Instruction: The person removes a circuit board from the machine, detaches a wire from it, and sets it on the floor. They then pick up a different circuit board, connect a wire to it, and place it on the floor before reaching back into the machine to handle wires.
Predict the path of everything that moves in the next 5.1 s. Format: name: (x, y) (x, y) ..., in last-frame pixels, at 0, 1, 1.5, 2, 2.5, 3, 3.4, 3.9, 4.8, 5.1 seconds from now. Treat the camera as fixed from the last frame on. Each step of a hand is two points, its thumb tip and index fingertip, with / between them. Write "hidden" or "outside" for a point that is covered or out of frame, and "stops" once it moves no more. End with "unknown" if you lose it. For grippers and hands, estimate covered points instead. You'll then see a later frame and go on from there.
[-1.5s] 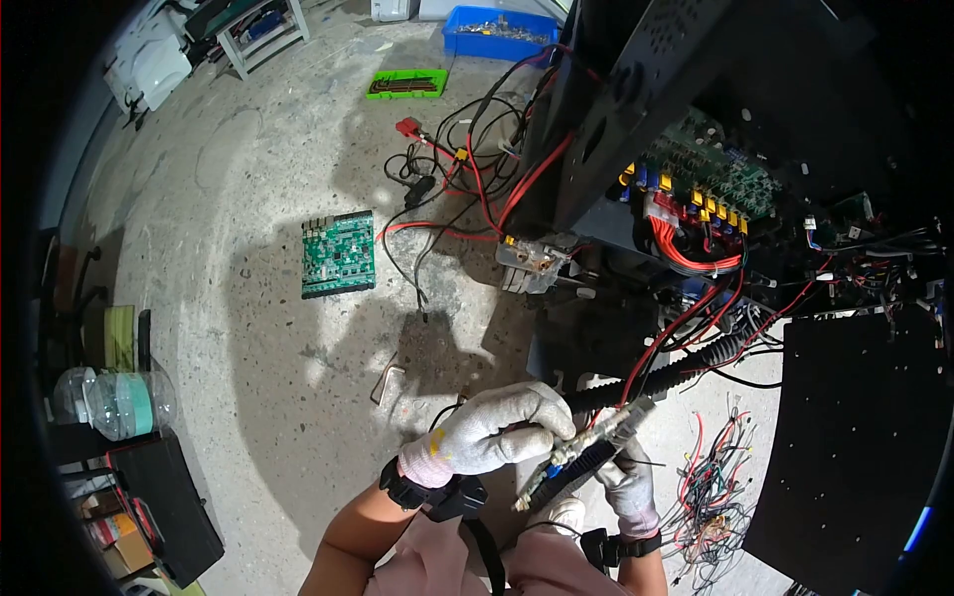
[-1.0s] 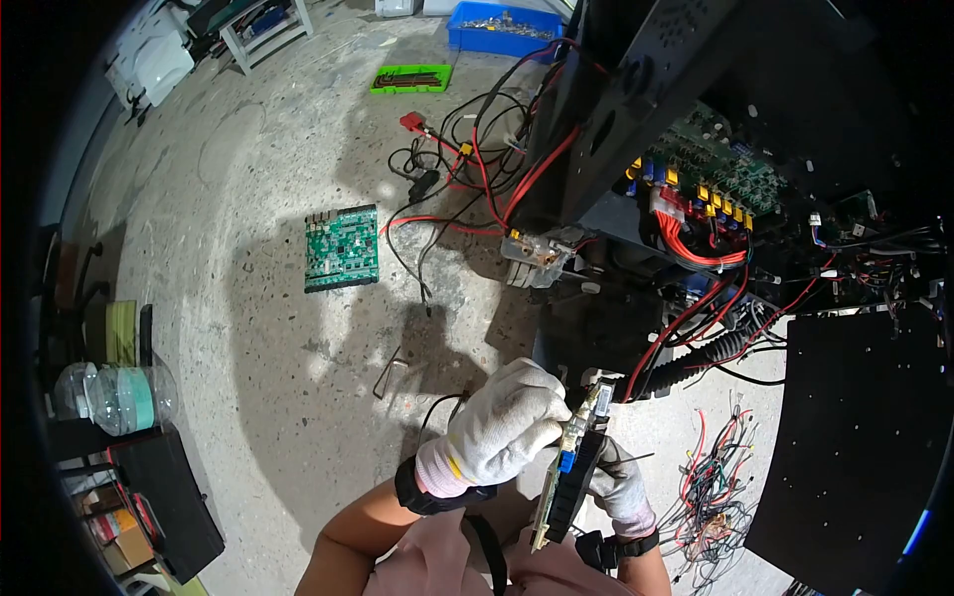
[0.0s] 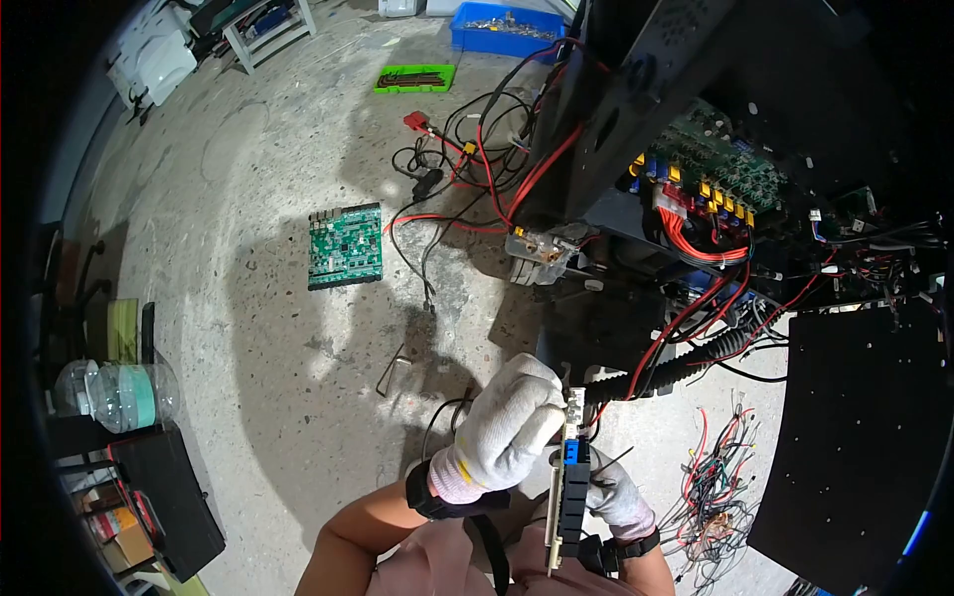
circuit board with black heatsink: (568, 477) (530, 444) (541, 447) stops
long thin hex key: (614, 459) (555, 455) (574, 443) (562, 461) (558, 464) stops
left hand: (558, 415)/(558, 401) (529, 413)/(529, 419) (538, 435)/(534, 442) (531, 442)/(530, 445) stops
right hand: (568, 487)/(554, 456) (543, 465)/(540, 440) (585, 461)/(579, 453) (583, 473)/(576, 473) (581, 476)/(569, 480) (567, 487)/(562, 472) (575, 475)/(559, 482) (571, 469)/(571, 464) (567, 480)/(558, 481) (566, 483)/(567, 469)

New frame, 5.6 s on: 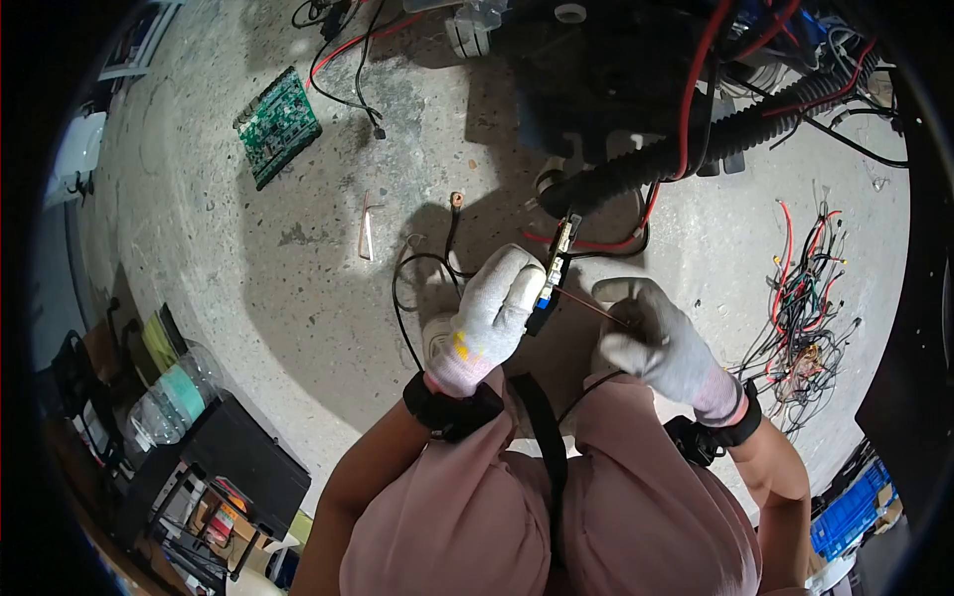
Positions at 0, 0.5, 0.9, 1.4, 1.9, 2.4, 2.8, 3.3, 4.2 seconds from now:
circuit board with black heatsink: (553, 277) (553, 277) (575, 282) (444, 188) (424, 135) (428, 138) (424, 135) (415, 134) (417, 127)
long thin hex key: (592, 307) (606, 289) (625, 303) (558, 180) (478, 117) (467, 117) (472, 121) (449, 119) (476, 115)
left hand: (534, 273)/(538, 278) (535, 273)/(537, 276) (564, 300)/(563, 292) (402, 188)/(417, 193) (394, 129)/(406, 140) (393, 136)/(412, 135) (398, 136)/(412, 135) (391, 123)/(404, 120) (398, 114)/(412, 109)
right hand: (606, 338)/(600, 311) (635, 322)/(624, 301) (663, 291)/(639, 281) (614, 167)/(586, 151) (530, 114)/(520, 106) (523, 109)/(514, 102) (509, 123)/(512, 105) (496, 141)/(469, 122) (515, 106)/(522, 86)

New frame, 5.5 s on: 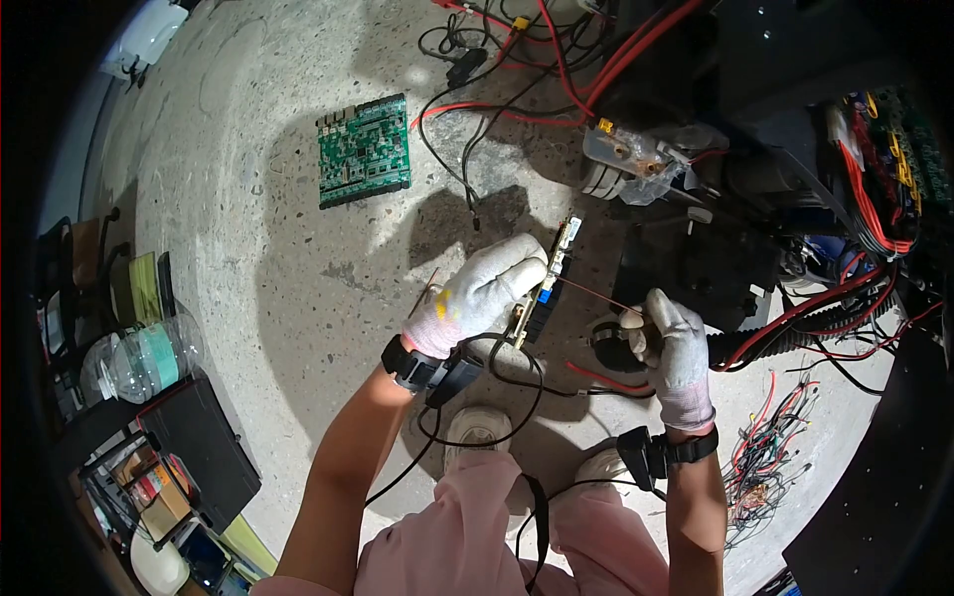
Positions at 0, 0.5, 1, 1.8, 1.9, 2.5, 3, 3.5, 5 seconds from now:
circuit board with black heatsink: (547, 283) (549, 286) (541, 284) (547, 288) (545, 288) (553, 265) (545, 248) (505, 316) (504, 316)
long thin hex key: (599, 295) (598, 304) (565, 324) (592, 311) (589, 309) (599, 288) (614, 247) (588, 310) (565, 278)
left hand: (537, 272)/(545, 266) (542, 280)/(550, 273) (521, 287)/(526, 285) (538, 285)/(542, 277) (536, 285)/(541, 273) (539, 255)/(542, 232) (558, 224)/(512, 172) (527, 309)/(506, 291) (511, 259)/(517, 252)
right hand: (660, 290)/(628, 318) (670, 297)/(659, 339) (615, 369)/(605, 382) (637, 333)/(634, 311) (637, 325)/(643, 299) (642, 323)/(648, 310) (639, 282)/(640, 276) (614, 321)/(609, 322) (598, 296)/(594, 295)

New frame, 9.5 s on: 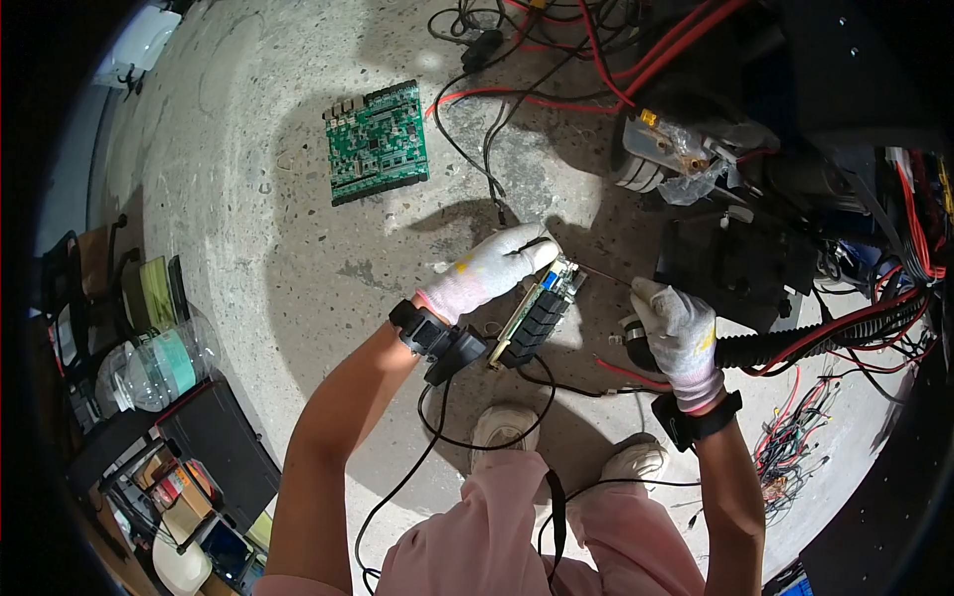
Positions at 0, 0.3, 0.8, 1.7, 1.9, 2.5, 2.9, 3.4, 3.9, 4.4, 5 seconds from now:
circuit board with black heatsink: (538, 313) (540, 311) (540, 314) (525, 333) (525, 384) (570, 416) (585, 401) stops
long thin hex key: (601, 273) (603, 274) (602, 275) (619, 306) (630, 319) (690, 372) (858, 346) (849, 438) (831, 433) (836, 448) (838, 431)
left hand: (552, 249)/(556, 254) (549, 241)/(552, 243) (554, 250)/(559, 247) (514, 301)/(517, 277) (502, 347)/(506, 327) (560, 385)/(564, 363) (641, 319)/(655, 275) (857, 388)/(864, 347) unknown
right hand: (639, 303)/(638, 289) (640, 300)/(642, 293) (638, 302)/(637, 290) (647, 344)/(651, 332) (665, 360)/(662, 352) (712, 409)/(711, 401) (858, 419)/(860, 398) (846, 478)/(851, 460) (833, 462)/(836, 445) (831, 478)/(834, 465) (835, 461)/(839, 446)

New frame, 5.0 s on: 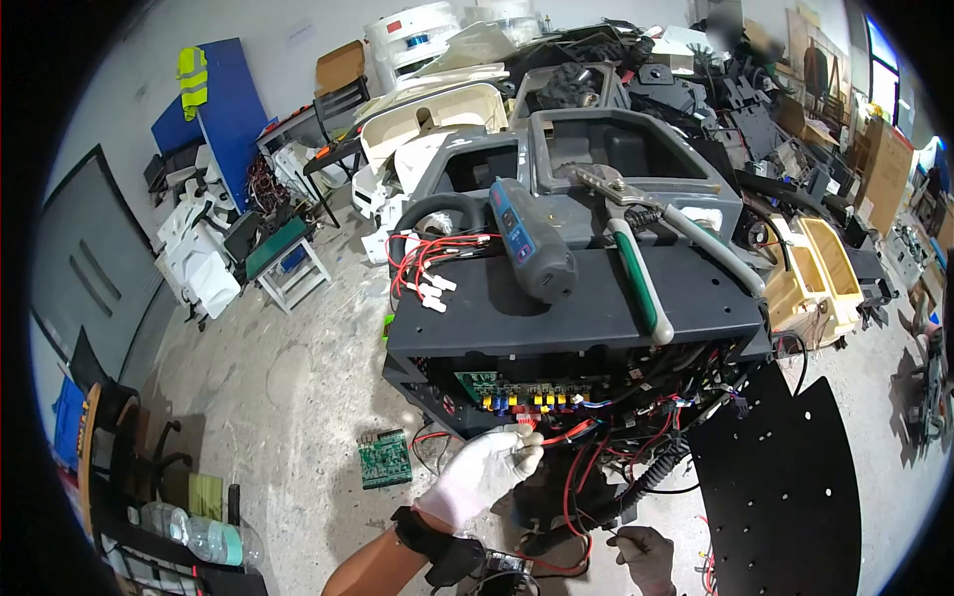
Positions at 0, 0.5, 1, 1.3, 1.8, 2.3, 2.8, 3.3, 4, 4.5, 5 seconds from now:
circuit board with black heatsink: (507, 575) (507, 575) (507, 575) (507, 575) (507, 575) (489, 572) (408, 539) (400, 546) (381, 541) (386, 542) (399, 541)
long thin hex key: (602, 526) (615, 527) (610, 533) (601, 541) (559, 571) (585, 595) outside hidden hidden hidden hidden
black corrugated hose: (623, 501) (623, 501) (623, 501) (623, 501) (623, 501) (623, 501) (623, 501) (623, 501) (623, 501) (623, 501) (615, 524)
thick red cable: (566, 496) (566, 496) (566, 496) (566, 496) (566, 496) (566, 496) (566, 496) (575, 518) (587, 519) (588, 517) (597, 519)
black cable with copper ring lug: (544, 581) (544, 581) (544, 581) (544, 581) (544, 581) (544, 581) (544, 581) (544, 581) (499, 577) (496, 585) (492, 582)
left hand: (511, 426)/(527, 423) (587, 386)/(587, 369) (514, 486)/(520, 494) (372, 510)/(386, 511) (469, 577)/(469, 578) (469, 574)/(472, 577) (390, 547)/(394, 549) (380, 555)/(380, 560) (365, 553)/(366, 560) (369, 554)/(369, 562) (383, 555)/(382, 554)
right hand: (618, 541)/(620, 534) (627, 540)/(626, 536) (626, 547)/(624, 539) (617, 556)/(612, 546) (579, 568)/(568, 571) (581, 571)/(582, 568) (602, 576)/(601, 568) (544, 572)/(545, 557) (542, 582)/(546, 572) (542, 592)/(548, 578) (551, 548)/(554, 551)

